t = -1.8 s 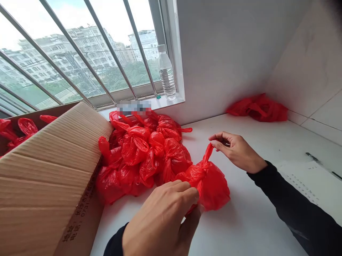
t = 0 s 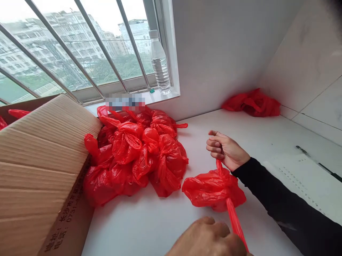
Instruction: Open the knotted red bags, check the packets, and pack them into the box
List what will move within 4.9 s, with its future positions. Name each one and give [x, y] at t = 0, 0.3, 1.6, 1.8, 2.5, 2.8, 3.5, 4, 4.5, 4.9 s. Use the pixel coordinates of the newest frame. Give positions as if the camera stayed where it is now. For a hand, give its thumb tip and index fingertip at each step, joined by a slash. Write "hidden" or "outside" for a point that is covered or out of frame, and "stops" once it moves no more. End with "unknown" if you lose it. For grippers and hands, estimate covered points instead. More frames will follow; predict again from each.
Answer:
red plastic bag of packets: [215, 189] [219, 188] [214, 250] outside outside [231, 253] [248, 249] [137, 134] [147, 127] [146, 129]
left hand: outside outside outside/[186, 211] outside/[171, 211] [198, 252]/[192, 212] [181, 253]/[184, 230] [217, 220]/[214, 216] [123, 116]/[111, 114] [161, 134]/[155, 126] [150, 124]/[143, 119]
right hand: [208, 138]/[211, 134] [210, 137]/[212, 133] [194, 208]/[201, 226] [199, 182]/[195, 213] [207, 176]/[210, 200] [205, 167]/[214, 183] [211, 165]/[195, 166] [233, 128]/[224, 121] [230, 125]/[223, 118] [233, 129]/[223, 125]

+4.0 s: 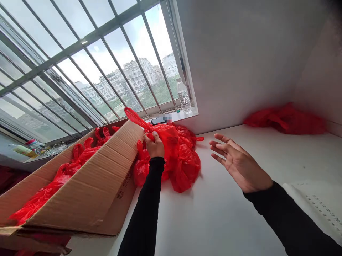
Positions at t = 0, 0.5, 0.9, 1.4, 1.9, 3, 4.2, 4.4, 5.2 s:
red plastic bag of packets: [165, 141] [172, 137] [171, 138] [174, 140] [194, 145] [200, 188] outside outside outside
left hand: [158, 130]/[152, 128] [181, 142]/[178, 136] [174, 134]/[170, 131] [172, 131]/[171, 130] [190, 140]/[185, 131] [195, 182]/[193, 171] [180, 245]/[178, 246] [177, 244]/[180, 232] [167, 253]/[167, 236]
right hand: [216, 143]/[215, 137] [217, 140]/[216, 135] [213, 143]/[209, 141] unknown

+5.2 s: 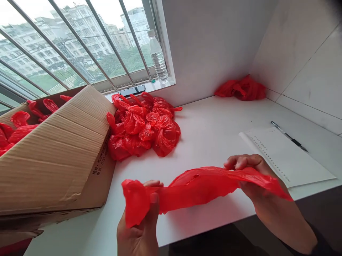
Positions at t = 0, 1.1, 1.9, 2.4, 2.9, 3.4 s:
red plastic bag of packets: [200, 187] [200, 192] [189, 197] [195, 203] [194, 194] [182, 190]
left hand: [156, 191]/[154, 184] [192, 175]/[200, 170] [190, 177]/[193, 181] [181, 180]/[191, 165] [179, 185]/[180, 161] [154, 176]/[164, 164]
right hand: [234, 175]/[235, 170] [194, 184]/[189, 181] [205, 181]/[192, 172] [188, 176]/[185, 183] [198, 162]/[196, 167] [212, 155]/[210, 161]

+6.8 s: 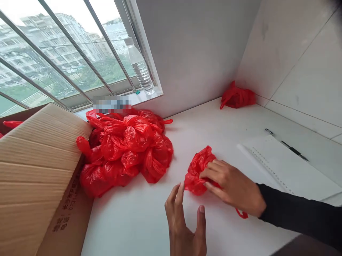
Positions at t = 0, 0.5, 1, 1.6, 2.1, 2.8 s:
red plastic bag of packets: [200, 172] [195, 231] [196, 237] [184, 250] [192, 251] outside
left hand: [195, 204]/[183, 185] [173, 245]/[173, 232] [186, 249]/[184, 231] [158, 253]/[159, 233] [152, 252]/[149, 235] outside

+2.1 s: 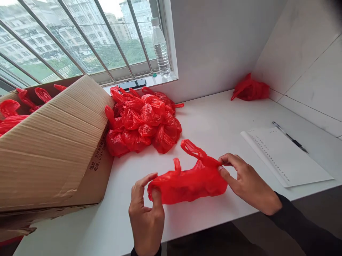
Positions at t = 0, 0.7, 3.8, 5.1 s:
red plastic bag of packets: [190, 183] [186, 189] [197, 208] [218, 200]
left hand: [160, 183]/[158, 174] [166, 193]/[162, 190] [155, 209]/[153, 196] unknown
right hand: [218, 167]/[217, 166] [207, 193]/[200, 194] [235, 181]/[232, 150] [220, 192]/[214, 191]

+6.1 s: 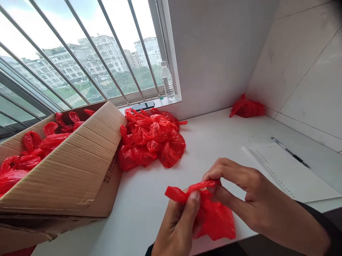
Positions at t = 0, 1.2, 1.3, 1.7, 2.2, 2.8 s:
red plastic bag of packets: [213, 213] [207, 211] [208, 212] [211, 206] [199, 205] [198, 208]
right hand: [214, 187]/[204, 187] [200, 188]/[189, 185] [200, 187]/[193, 194] [207, 178]/[207, 181] [225, 175]/[222, 183] [211, 188]/[217, 201]

